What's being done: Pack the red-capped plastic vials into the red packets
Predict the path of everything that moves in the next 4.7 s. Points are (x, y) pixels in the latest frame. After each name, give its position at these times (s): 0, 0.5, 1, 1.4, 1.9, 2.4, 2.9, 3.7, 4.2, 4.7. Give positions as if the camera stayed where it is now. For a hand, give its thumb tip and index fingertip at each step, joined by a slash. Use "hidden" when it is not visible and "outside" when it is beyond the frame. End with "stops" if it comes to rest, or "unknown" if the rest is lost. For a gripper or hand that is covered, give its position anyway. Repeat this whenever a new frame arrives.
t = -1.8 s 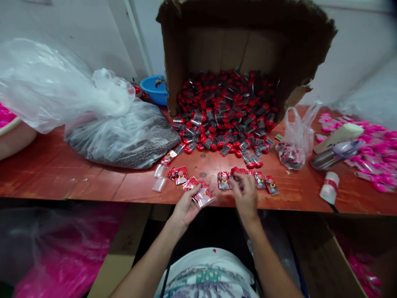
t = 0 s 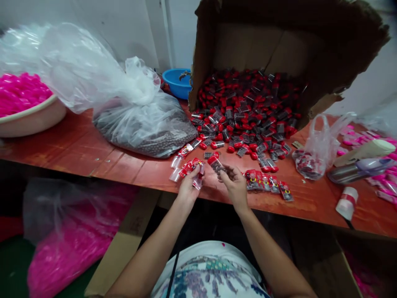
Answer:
red-capped plastic vial: (215, 164) (216, 174) (216, 177) (219, 180) (219, 182) (221, 184) stops
red printed packet: hidden hidden (206, 171) (208, 171) (212, 173) (213, 175) (213, 177) (216, 173) stops
left hand: (200, 166)/(198, 164) (205, 166)/(203, 166) (207, 168)/(204, 167) (215, 175)/(209, 171) (215, 174)/(208, 169) (216, 178)/(210, 172) (217, 181)/(211, 175) (216, 178)/(213, 174) (220, 183)/(214, 176) (221, 184)/(215, 177)
right hand: (222, 170)/(222, 164) (224, 183)/(224, 175) (223, 184)/(222, 177) (224, 189)/(222, 178) (227, 191)/(224, 181) (231, 192)/(227, 182) (230, 190)/(227, 180) (232, 190)/(231, 181) (229, 191)/(229, 181) (228, 194)/(228, 184)

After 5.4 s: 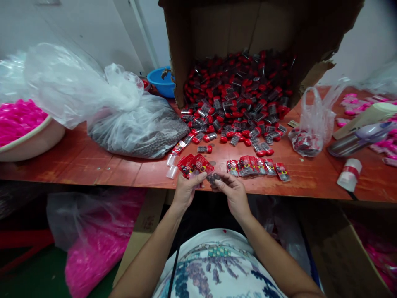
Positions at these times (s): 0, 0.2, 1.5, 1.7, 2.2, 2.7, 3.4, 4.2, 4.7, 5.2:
bunch of empty red packets: (188, 167) (189, 167) (190, 170) (190, 170) (191, 171) (192, 169) (194, 170) (195, 169) (195, 171) (194, 173)
red printed packet: (203, 166) (204, 166) (203, 170) (203, 171) (202, 173) (207, 169) (204, 172) (209, 169) stops
left hand: (208, 173)/(203, 170) (211, 173)/(207, 169) (208, 177)/(204, 175) (210, 176)/(205, 175) (210, 176)/(203, 173) (212, 177)/(206, 175) (213, 175)/(208, 170) (208, 173)/(207, 172) (211, 175)/(205, 176) (216, 177)/(207, 175)

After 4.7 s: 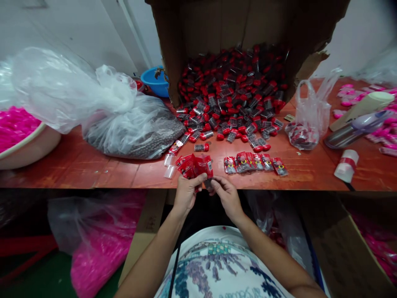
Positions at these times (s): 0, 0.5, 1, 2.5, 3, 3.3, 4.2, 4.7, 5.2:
right hand: (214, 182)/(209, 178) (218, 180)/(215, 177) (217, 178)/(211, 182) (210, 185)/(209, 179) (211, 185)/(209, 179) (211, 183)/(210, 177) (214, 188)/(211, 183) (218, 178)/(218, 174) (214, 185)/(213, 174)

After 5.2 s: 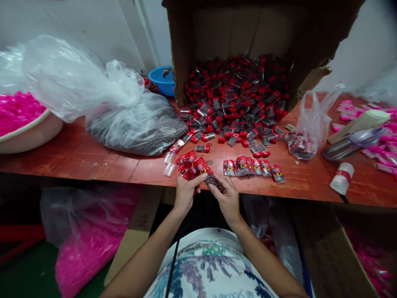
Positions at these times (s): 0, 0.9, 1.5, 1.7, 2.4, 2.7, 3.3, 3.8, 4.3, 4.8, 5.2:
bunch of empty red packets: (187, 169) (190, 164) (192, 162) (194, 162) (193, 167) (196, 170) (197, 168) (194, 164) (204, 171) (190, 165) (179, 164)
red-capped plastic vial: (210, 177) (208, 169) (210, 172) hidden hidden hidden hidden hidden hidden hidden hidden
red printed packet: (204, 170) (206, 165) (204, 166) (205, 167) (210, 169) (210, 169) (213, 170) (220, 166) (230, 161) stops
red printed packet: hidden hidden hidden hidden hidden hidden hidden hidden (220, 165) (207, 162) (197, 160)
left hand: (206, 175)/(200, 176) (204, 164)/(202, 166) (211, 170)/(206, 170) (214, 172)/(207, 174) (212, 176)/(209, 174) (210, 173)/(208, 174) (208, 170)/(207, 171) (202, 168)/(203, 167) (211, 174)/(212, 174) (199, 166)/(197, 167) (188, 163)/(187, 163)
right hand: (213, 186)/(213, 175) (211, 178)/(212, 170) (213, 180)/(218, 168) (213, 180)/(216, 168) (215, 178)/(217, 173) (216, 177)/(217, 173) (218, 174)/(218, 174) (226, 171)/(227, 169) (215, 170)/(214, 167) (203, 164)/(202, 164) (198, 159)/(195, 154)

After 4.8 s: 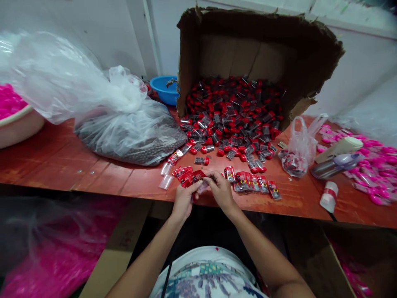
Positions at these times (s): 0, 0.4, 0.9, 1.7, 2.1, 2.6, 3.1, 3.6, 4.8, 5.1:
bunch of empty red packets: (194, 180) (182, 178) (176, 180) (183, 180) (184, 179) (187, 179) (189, 179) (191, 179) (193, 179) (196, 180)
red-capped plastic vial: (202, 161) (202, 161) (201, 161) (205, 185) (207, 187) (210, 187) (212, 187) (212, 189) (213, 191) (216, 189)
red printed packet: hidden hidden hidden (191, 176) (196, 175) (198, 176) (201, 178) (204, 176) (206, 177) (211, 178)
red printed packet: (209, 176) (199, 173) (208, 176) (225, 181) stops
left hand: (203, 182)/(200, 181) (191, 177)/(190, 177) (183, 177)/(182, 177) (192, 175)/(190, 176) (195, 175)/(193, 178) (203, 181)/(198, 181) (207, 184)/(200, 184) (208, 183)/(203, 185) (211, 185)/(202, 185) (217, 187)/(209, 186)
right hand: (207, 178)/(205, 179) (201, 173)/(198, 167) (195, 164)/(198, 160) (205, 191)/(204, 176) (208, 194)/(207, 180) (210, 194)/(211, 182) (214, 195)/(212, 183) (214, 197)/(213, 183) (218, 197)/(216, 186) (218, 195)/(220, 180)

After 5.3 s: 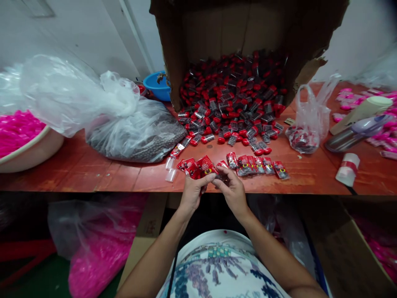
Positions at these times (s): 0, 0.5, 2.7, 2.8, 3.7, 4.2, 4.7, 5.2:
bunch of empty red packets: (192, 170) (195, 171) hidden hidden hidden (270, 201) (261, 193) (233, 183)
right hand: (214, 180)/(216, 167) (219, 180)/(218, 168) (304, 186)/(295, 182) (283, 167)/(279, 160) unknown

